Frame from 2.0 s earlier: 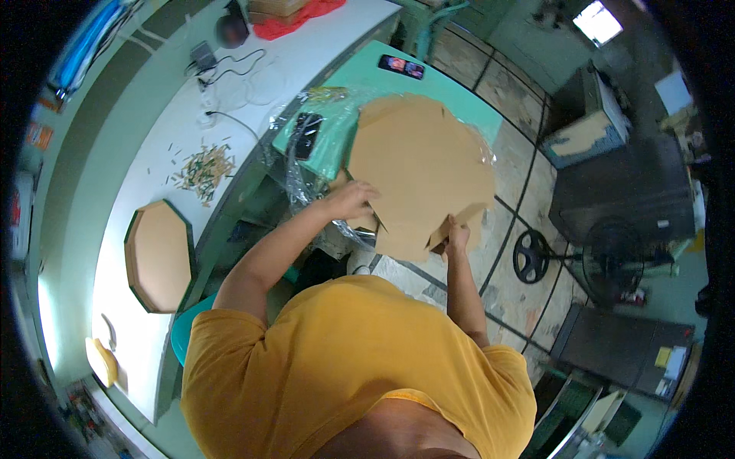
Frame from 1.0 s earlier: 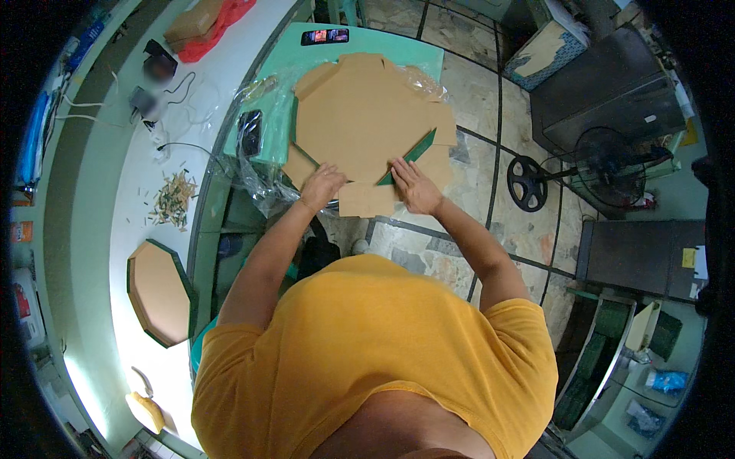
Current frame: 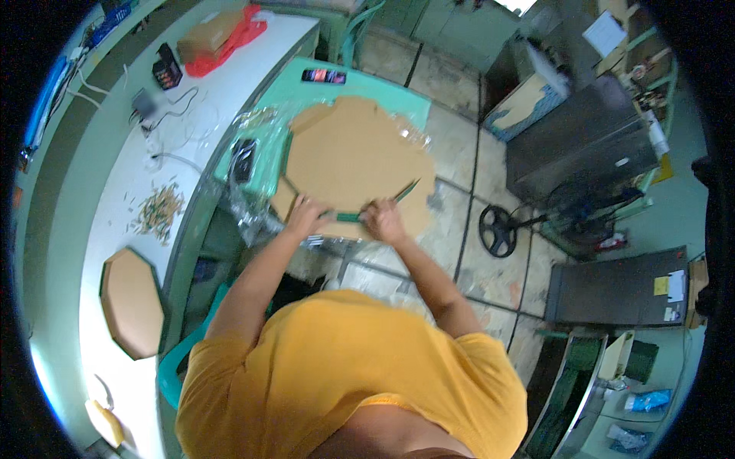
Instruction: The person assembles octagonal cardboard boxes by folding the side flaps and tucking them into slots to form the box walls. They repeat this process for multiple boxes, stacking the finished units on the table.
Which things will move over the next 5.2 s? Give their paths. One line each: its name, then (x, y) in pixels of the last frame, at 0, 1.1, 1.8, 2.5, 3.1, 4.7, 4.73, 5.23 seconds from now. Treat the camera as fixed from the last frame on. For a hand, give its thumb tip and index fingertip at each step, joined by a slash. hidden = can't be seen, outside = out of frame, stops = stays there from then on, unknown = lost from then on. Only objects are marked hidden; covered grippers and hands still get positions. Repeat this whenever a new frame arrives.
octagonal cardboard box with green rim: (354, 163) (313, 99) (311, 127) (284, 161) (347, 174) (339, 167) (339, 166) (344, 163)
left hand: (332, 216)/(331, 206) (290, 178)/(291, 178) (241, 174)/(241, 173) (197, 185)/(212, 196) (243, 188)/(241, 180) (317, 220)/(315, 211) (318, 218)/(315, 209) (320, 225)/(317, 217)
right hand: (364, 219)/(365, 208) (311, 207)/(306, 194) (388, 156)/(391, 146) (349, 167)/(350, 165) (391, 211)/(393, 215) (360, 214)/(367, 210) (359, 211)/(365, 209) (351, 227)/(351, 220)

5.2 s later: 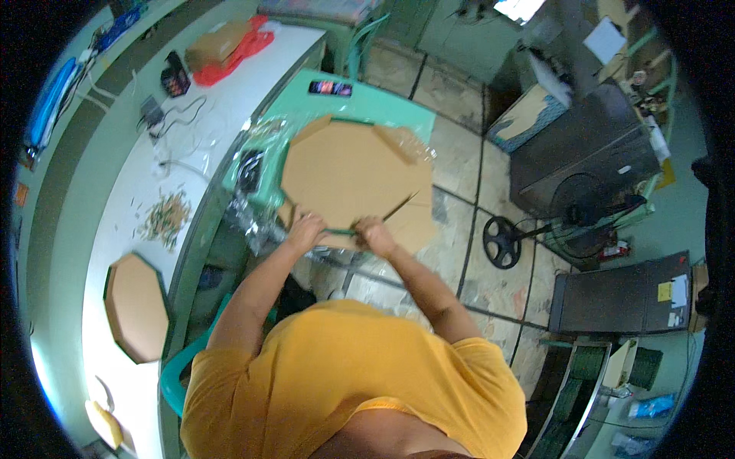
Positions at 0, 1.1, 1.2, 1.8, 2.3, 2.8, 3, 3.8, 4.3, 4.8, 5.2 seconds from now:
octagonal cardboard box with green rim: (350, 176) (289, 132) (279, 142) (260, 170) (351, 177) (352, 176) (352, 175) (352, 171) (351, 172) (344, 170) (316, 130)
left hand: (326, 236)/(323, 228) (238, 193)/(237, 188) (232, 194)/(230, 191) (184, 209)/(194, 212) (276, 199)/(278, 184) (328, 227)/(328, 224) (327, 227)/(328, 221) (328, 225)/(326, 217) (333, 227)/(329, 219) (326, 224)/(318, 216) (290, 201)/(291, 201)
right hand: (357, 238)/(357, 231) (362, 164)/(368, 144) (345, 168)/(351, 151) (318, 172)/(320, 168) (392, 217)/(400, 210) (376, 219)/(377, 213) (378, 228)/(377, 216) (371, 227)/(382, 215) (364, 233)/(367, 223) (357, 230)/(358, 224) (320, 224)/(319, 204)

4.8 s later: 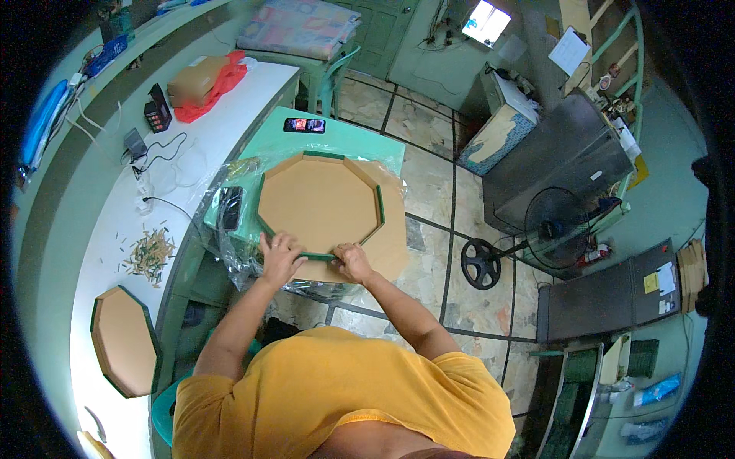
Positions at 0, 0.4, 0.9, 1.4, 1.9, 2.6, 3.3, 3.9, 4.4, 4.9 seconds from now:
octagonal cardboard box with green rim: (319, 205) (293, 167) (279, 169) (209, 187) (141, 235) (117, 340) stops
octagonal cardboard box with green rim: (389, 247) (389, 247) (389, 247) (389, 247) (389, 247) (324, 222) (338, 223) (367, 171) (369, 152) (364, 175)
left hand: (305, 259)/(297, 251) (269, 237)/(270, 237) (235, 238)/(231, 229) (161, 249)/(165, 247) (122, 309)/(125, 304) (174, 250)/(172, 248) (267, 220)/(260, 221) (277, 170)/(281, 166) (291, 145)/(271, 128) (254, 171)/(263, 159)
right hand: (335, 263)/(336, 257) (299, 259)/(297, 240) (356, 197)/(353, 187) (267, 184)/(263, 185) (190, 209)/(195, 192) (374, 224)/(382, 219) (401, 234)/(405, 235) (446, 201)/(445, 194) (445, 176)/(480, 153) (457, 184)/(452, 178)

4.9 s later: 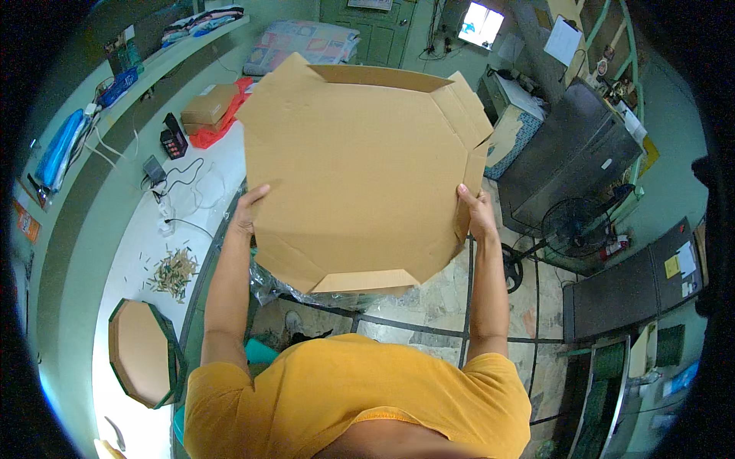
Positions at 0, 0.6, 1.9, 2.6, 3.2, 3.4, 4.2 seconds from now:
octagonal cardboard box with green rim: (362, 178) (343, 222) (346, 234) (343, 225) (339, 216) (319, 208) (285, 195)
left hand: (268, 187)/(276, 177) (313, 232)/(297, 232) (327, 285)/(328, 272) (334, 275)/(333, 265) (331, 276)/(321, 268) (314, 272)/(313, 276) (237, 249)/(238, 244)
right hand: (461, 184)/(457, 180) (404, 251)/(400, 229) (374, 298)/(372, 266) (362, 277)/(364, 265) (355, 272)/(357, 267) (329, 286)/(328, 277) (360, 205)/(359, 207)

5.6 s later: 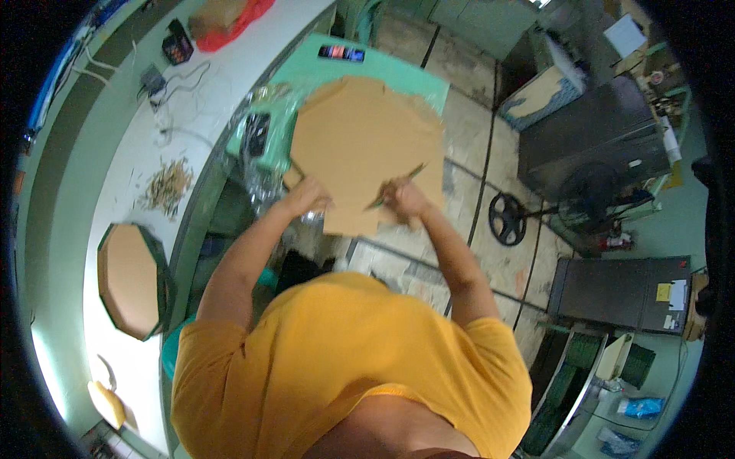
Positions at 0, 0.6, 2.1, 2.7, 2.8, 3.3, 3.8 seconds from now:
octagonal cardboard box with green rim: (365, 153) (362, 151) (366, 142) (364, 136) (363, 132) (338, 106) (314, 109)
left hand: (329, 206)/(328, 200) (329, 209)/(332, 194) (335, 205)/(335, 192) (340, 194)/(330, 188) (336, 194)/(324, 193) (277, 173)/(272, 166) (244, 162)/(243, 158)
right hand: (387, 201)/(386, 195) (384, 223)/(382, 191) (369, 209)/(368, 197) (366, 201)/(370, 194) (363, 197)/(368, 190) (393, 146)/(422, 119) (396, 129)/(400, 120)

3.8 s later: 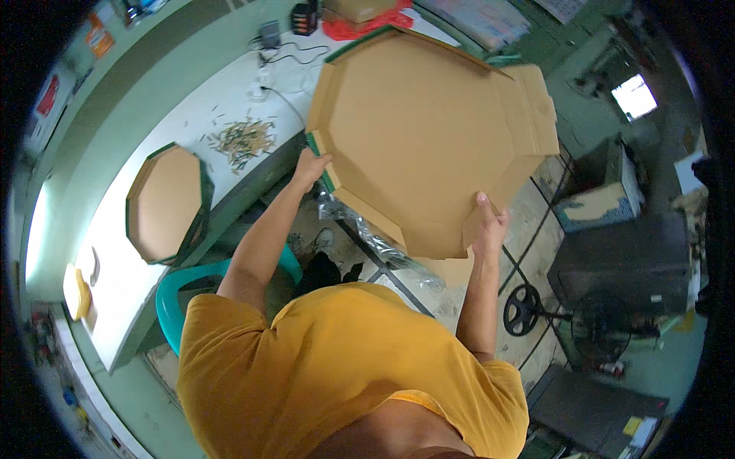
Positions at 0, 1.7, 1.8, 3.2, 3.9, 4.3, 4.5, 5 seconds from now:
octagonal cardboard box with green rim: (419, 143) (435, 208) (435, 206) (437, 195) (438, 190) (437, 189) (446, 181) (447, 151)
left hand: (332, 157)/(332, 152) (323, 143)/(321, 127) (337, 154)/(335, 141) (384, 243)/(392, 228) (396, 234)/(395, 225) (398, 232)/(396, 223) (401, 232)/(393, 225) (370, 176)/(369, 168)
right hand: (483, 195)/(487, 188) (457, 255)/(453, 255) (454, 259)/(451, 260) (422, 267)/(441, 241) (420, 250)/(427, 243) (420, 248)/(425, 242) (426, 244)/(432, 239) (516, 224)/(547, 214)

